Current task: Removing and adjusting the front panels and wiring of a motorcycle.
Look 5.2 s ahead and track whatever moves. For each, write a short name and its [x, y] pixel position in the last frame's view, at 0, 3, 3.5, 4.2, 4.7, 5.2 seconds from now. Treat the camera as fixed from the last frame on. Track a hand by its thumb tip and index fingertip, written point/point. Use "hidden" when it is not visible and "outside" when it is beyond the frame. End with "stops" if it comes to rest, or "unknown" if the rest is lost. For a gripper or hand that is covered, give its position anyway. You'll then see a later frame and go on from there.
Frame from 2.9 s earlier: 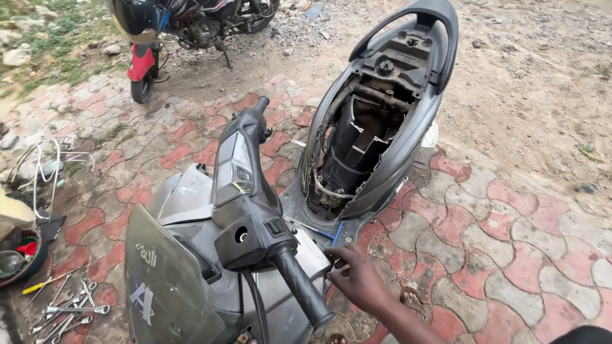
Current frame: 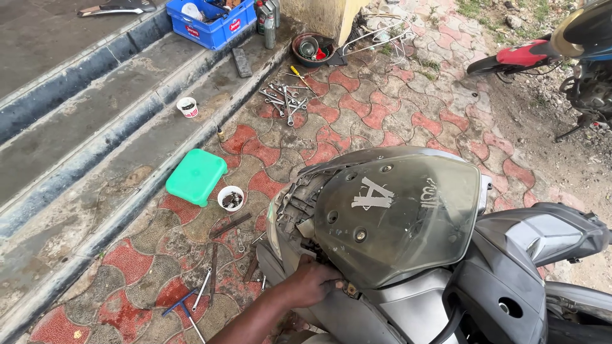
grey scooter front side panel: [359, 317] [338, 341] [330, 337] [329, 329] [332, 322] [332, 328]
left hand: [341, 284]/[342, 285] [317, 304]/[320, 301] [318, 305]/[323, 298] [328, 292]/[330, 292] [328, 290]/[335, 287] [333, 288]/[326, 292]

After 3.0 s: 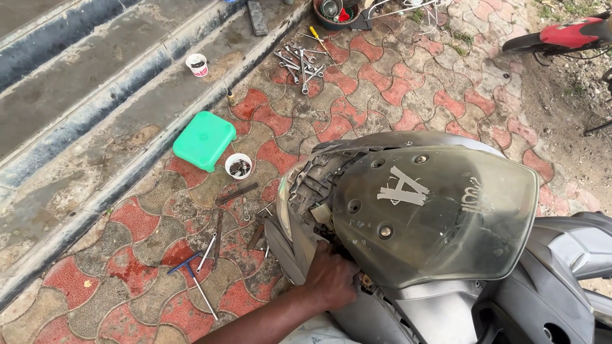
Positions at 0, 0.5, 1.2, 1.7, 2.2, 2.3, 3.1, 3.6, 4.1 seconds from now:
grey scooter front side panel: [371, 317] [362, 311] [363, 302] [367, 295] [365, 300] [367, 298] [364, 303] [372, 302] [374, 299]
left hand: [351, 281]/[354, 277] [352, 282]/[357, 275] [363, 269]/[364, 269] [364, 269]/[371, 266] [368, 266]/[360, 269] [365, 267]/[363, 265] [354, 278]/[360, 269] [360, 269]/[368, 269] [366, 264]/[369, 263]

